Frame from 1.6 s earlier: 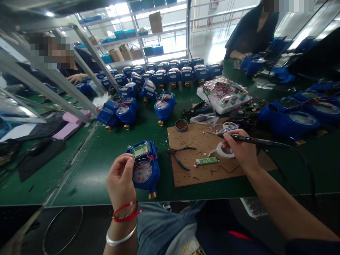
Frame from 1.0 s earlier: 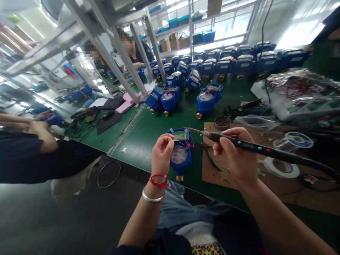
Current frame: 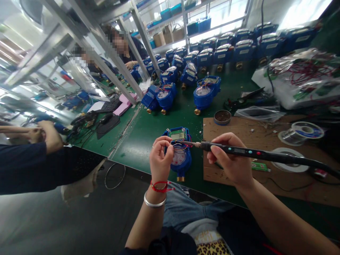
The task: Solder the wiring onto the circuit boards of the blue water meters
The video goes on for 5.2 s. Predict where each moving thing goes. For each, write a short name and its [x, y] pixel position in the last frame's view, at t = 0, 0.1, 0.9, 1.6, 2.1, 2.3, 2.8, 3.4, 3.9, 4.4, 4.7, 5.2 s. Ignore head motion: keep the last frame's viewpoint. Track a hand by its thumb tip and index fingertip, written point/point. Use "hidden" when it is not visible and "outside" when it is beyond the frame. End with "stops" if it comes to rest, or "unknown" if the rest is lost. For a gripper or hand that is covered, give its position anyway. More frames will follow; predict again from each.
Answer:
black soldering iron: [226, 149] [226, 149] [227, 149] [234, 147] [233, 145] [233, 145] [231, 144] [233, 145] [234, 145] [239, 144] [231, 140] [230, 140]
blue water meter with open circuit board: [178, 151] [178, 151] [178, 151] [178, 151] [178, 151] [178, 151] [178, 151] [178, 151] [178, 151] [177, 151] [172, 152] [119, 136]
left hand: [171, 145]/[171, 148] [171, 145]/[171, 148] [171, 145]/[171, 148] [171, 145]/[171, 148] [171, 147]/[170, 150] [174, 151]/[174, 152] [175, 154]/[176, 153] [171, 148]/[173, 147] [177, 147]/[178, 146] [169, 153]/[164, 145] [167, 152]/[164, 144] [116, 134]/[120, 133]
right hand: [211, 148]/[214, 145] [211, 148]/[214, 145] [212, 147]/[215, 145] [217, 144]/[221, 142] [218, 141]/[222, 139] [218, 141]/[222, 139] [217, 140]/[220, 138] [218, 141]/[221, 138] [219, 140]/[222, 138] [221, 138]/[224, 133] [220, 137]/[222, 132] [220, 137]/[221, 127]

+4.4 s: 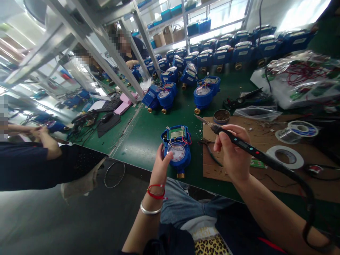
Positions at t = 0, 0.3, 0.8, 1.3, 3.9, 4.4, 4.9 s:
black soldering iron: [236, 141] [229, 137] [228, 137] [246, 141] hidden hidden hidden
blue water meter with open circuit board: [177, 149] [174, 149] [123, 134] [120, 133] stops
blue water meter with open circuit board: [166, 96] [166, 96] [166, 96] [166, 96] [192, 156] [192, 158] [191, 159]
left hand: [169, 151]/[164, 143] [168, 149]/[164, 142] [117, 132]/[121, 132] [108, 132]/[106, 131] [202, 175]/[186, 153] [202, 178]/[186, 155] [168, 159]/[169, 151]
right hand: [220, 135]/[223, 130] [219, 134]/[221, 130] [219, 134]/[220, 124] [231, 138]/[231, 131] unknown

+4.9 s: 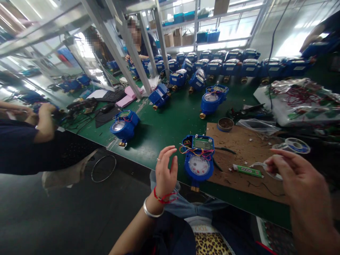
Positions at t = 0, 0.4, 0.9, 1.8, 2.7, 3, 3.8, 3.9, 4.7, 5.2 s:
blue water meter with open circuit board: [199, 160] [198, 161] [189, 152] [190, 153] [190, 153] [187, 152] [187, 152] [187, 152] [187, 152] [186, 155]
left hand: [175, 158]/[177, 151] [178, 142]/[184, 138] [168, 169]/[166, 157] [174, 166]/[185, 163] [172, 159]/[173, 159] [173, 159]/[174, 159] [177, 165]/[178, 160] [178, 166]/[180, 161] [163, 165]/[160, 156] [173, 174]/[165, 160]
right hand: [271, 158]/[269, 152] [207, 170]/[210, 155] [200, 143]/[195, 141] [201, 147]/[194, 143] [202, 146]/[194, 143] [191, 155]/[186, 146] [183, 165]/[180, 165] [183, 165]/[180, 165] [194, 162]/[187, 155] [199, 156]/[197, 146]

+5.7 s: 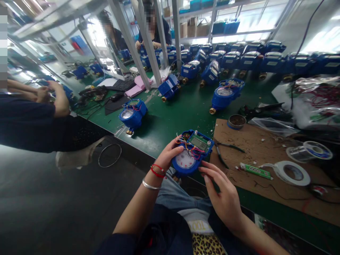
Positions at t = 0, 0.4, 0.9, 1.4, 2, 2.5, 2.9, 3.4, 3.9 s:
dark-handled cutting pliers: [224, 149] [224, 149] [224, 149] [224, 149] [240, 138] [206, 148] [203, 149] [205, 146] [231, 135]
left hand: [185, 147]/[185, 136] [178, 139]/[180, 134] [184, 138]/[184, 138] [195, 143]/[194, 142] [192, 142]/[192, 143] [191, 142]/[191, 143] [190, 141]/[191, 143] [191, 142]/[192, 145] [192, 142]/[194, 146]
right hand: [207, 178]/[201, 170] [203, 178]/[196, 165] [203, 180]/[195, 165] [235, 163]/[235, 150] [235, 148]/[230, 136] [210, 153]/[205, 148] [208, 153]/[202, 148] [209, 153]/[204, 147] [229, 142]/[225, 135]

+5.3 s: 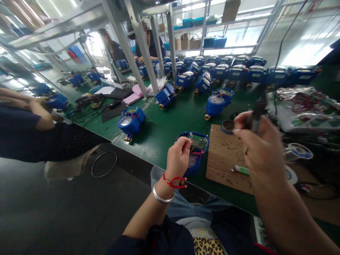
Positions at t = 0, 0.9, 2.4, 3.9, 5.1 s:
dark-handled cutting pliers: [258, 115] [212, 137] [205, 145] [216, 137] [235, 144]
left hand: [190, 143]/[192, 147] [179, 145]/[179, 143] [192, 140]/[192, 141] [184, 139]/[185, 139] [180, 144]/[181, 143]
right hand: [238, 127]/[233, 120] [206, 140]/[205, 136] [210, 148]/[203, 138] [217, 143]/[216, 136] [209, 147]/[200, 142]

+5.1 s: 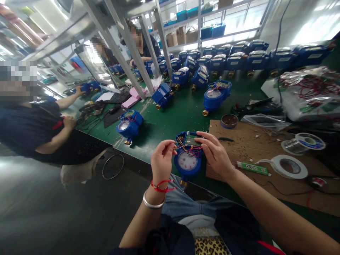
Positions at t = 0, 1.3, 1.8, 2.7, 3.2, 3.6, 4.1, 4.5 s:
left hand: [174, 145]/[175, 144] [180, 151]/[178, 149] [180, 153]/[181, 151] [178, 151]/[179, 150] [178, 151]/[178, 150] [178, 151]/[178, 150] [179, 152]/[179, 148] [182, 152]/[177, 144]
right hand: [204, 146]/[195, 141] [224, 134]/[219, 130] [259, 125]/[265, 123] [196, 136]/[196, 134] [183, 143]/[184, 142] [182, 143]/[184, 142] [181, 146]/[182, 142] [182, 149]/[177, 135]

